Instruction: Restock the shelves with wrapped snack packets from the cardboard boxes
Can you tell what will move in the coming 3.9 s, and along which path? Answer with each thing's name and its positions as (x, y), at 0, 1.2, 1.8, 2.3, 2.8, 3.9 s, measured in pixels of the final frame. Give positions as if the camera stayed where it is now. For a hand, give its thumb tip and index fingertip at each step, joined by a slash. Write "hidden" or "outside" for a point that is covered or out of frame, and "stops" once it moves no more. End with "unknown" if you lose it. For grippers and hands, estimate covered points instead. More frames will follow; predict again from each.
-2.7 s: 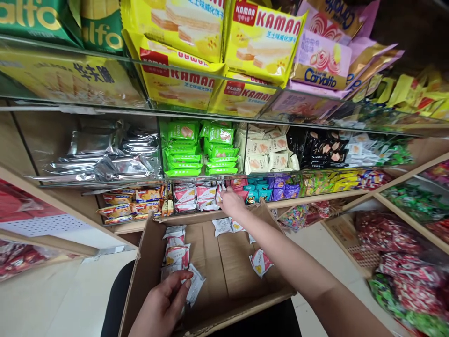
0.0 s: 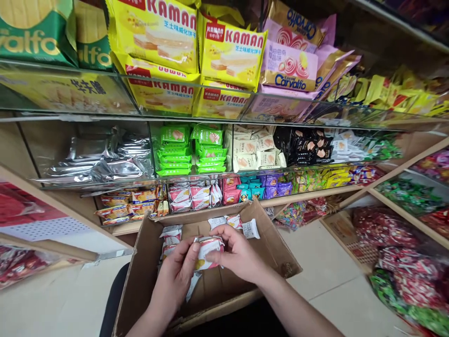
pink and white snack packet: (208, 252) (209, 262) (214, 262) (209, 272) (209, 253) (191, 210)
left hand: (200, 244)/(205, 240) (192, 252)/(193, 251) (195, 250)/(198, 258) (190, 250)/(189, 263) (173, 250)/(190, 249) (174, 218)/(173, 211)
right hand: (207, 256)/(209, 236) (230, 233)/(226, 246) (231, 234)/(233, 250) (230, 235)/(227, 251) (233, 229)/(225, 236) (198, 205)/(197, 202)

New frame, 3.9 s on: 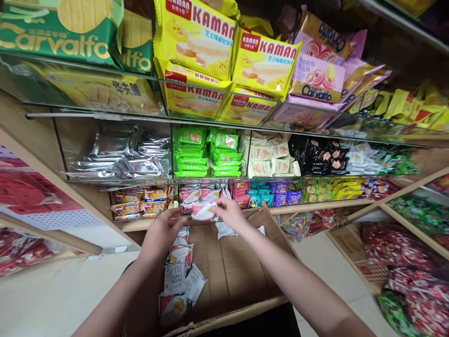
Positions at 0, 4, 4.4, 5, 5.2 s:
pink and white snack packet: (204, 212) (209, 195) (208, 195) hidden hidden
right hand: (211, 207)/(209, 204) (213, 209)/(208, 197) (213, 204)/(208, 190) (212, 189)/(208, 187) (215, 190)/(211, 188)

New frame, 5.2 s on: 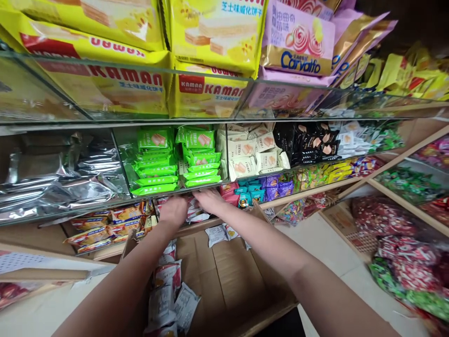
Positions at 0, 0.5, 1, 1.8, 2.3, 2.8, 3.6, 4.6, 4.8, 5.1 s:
pink and white snack packet: (248, 244) (248, 244) (249, 245) (212, 291) (203, 295) (192, 201) (193, 204) stops
left hand: (190, 206)/(187, 200) (199, 214)/(199, 209) (195, 211)/(193, 205) (193, 275)/(197, 295) (188, 284)/(194, 290) (190, 217)/(185, 213) (187, 213)/(185, 197) (187, 234)/(191, 218) (193, 299)/(201, 278) (186, 310)/(190, 286)
right hand: (198, 198)/(195, 196) (222, 226)/(221, 225) (250, 247)/(244, 239) (233, 259)/(230, 275) (216, 283)/(213, 273) (201, 203)/(199, 196) (199, 201)/(200, 201) (213, 237)/(213, 233) (231, 245)/(224, 229) (229, 245)/(224, 239)

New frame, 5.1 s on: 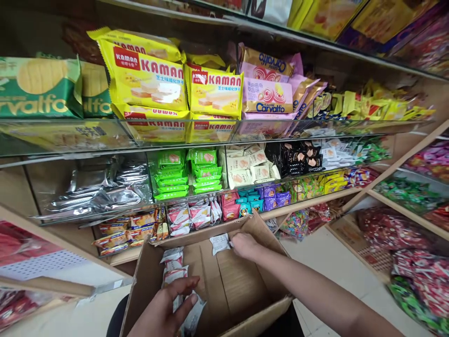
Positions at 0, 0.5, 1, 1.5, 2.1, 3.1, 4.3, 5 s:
pink and white snack packet: (232, 243) (209, 259) (208, 265) (207, 277) (210, 258) (211, 255) (176, 214) (176, 215)
left hand: (196, 294)/(198, 278) (211, 271)/(208, 265) (193, 259)/(193, 264) (186, 263)/(186, 272) (193, 261)/(197, 256) (178, 259)/(177, 248) (175, 229)/(170, 235) (174, 229)/(171, 230)
right hand: (233, 250)/(228, 245) (220, 256)/(218, 257) (222, 246)/(220, 253) (224, 256)/(223, 266) (218, 270)/(214, 266) (211, 254)/(208, 242) (180, 218)/(178, 216) (183, 216)/(180, 214)

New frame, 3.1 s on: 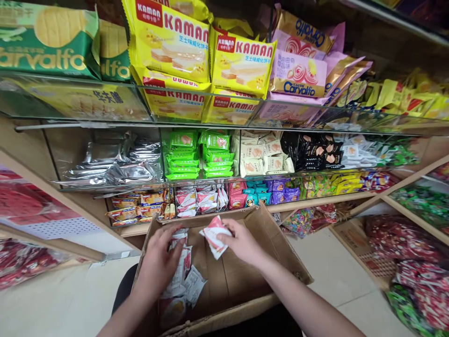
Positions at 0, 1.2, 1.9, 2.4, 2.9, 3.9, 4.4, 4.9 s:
pink and white snack packet: (216, 236) (183, 195) (183, 196) stops
pink and white snack packet: (222, 227) (222, 227) (222, 227) (222, 227) (222, 227) (211, 245) (218, 247) (213, 251)
left hand: (184, 237)/(183, 226) (180, 210)/(176, 215) (180, 210)/(177, 210) (181, 204)/(177, 200) (181, 205)/(179, 200) (206, 231)/(210, 230) (210, 236)/(208, 239) (199, 236)/(199, 247)
right hand: (215, 235)/(213, 225) (186, 199)/(184, 198) (190, 199)/(186, 196) (189, 198)/(191, 197) (202, 214)/(203, 213) (215, 261)/(212, 232) (232, 223)/(226, 238) (230, 227)/(226, 244)

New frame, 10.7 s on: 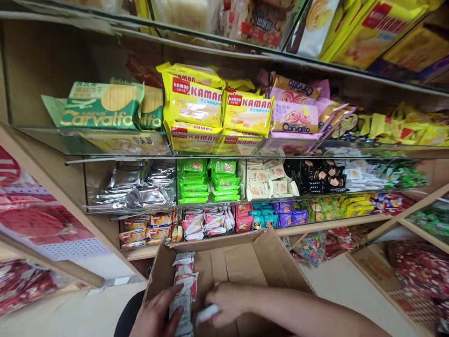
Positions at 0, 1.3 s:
pink and white snack packet: (208, 313) (213, 290)
left hand: (183, 302)/(187, 279) (197, 274)/(201, 259)
right hand: (211, 319)/(213, 310) (228, 268)/(232, 280)

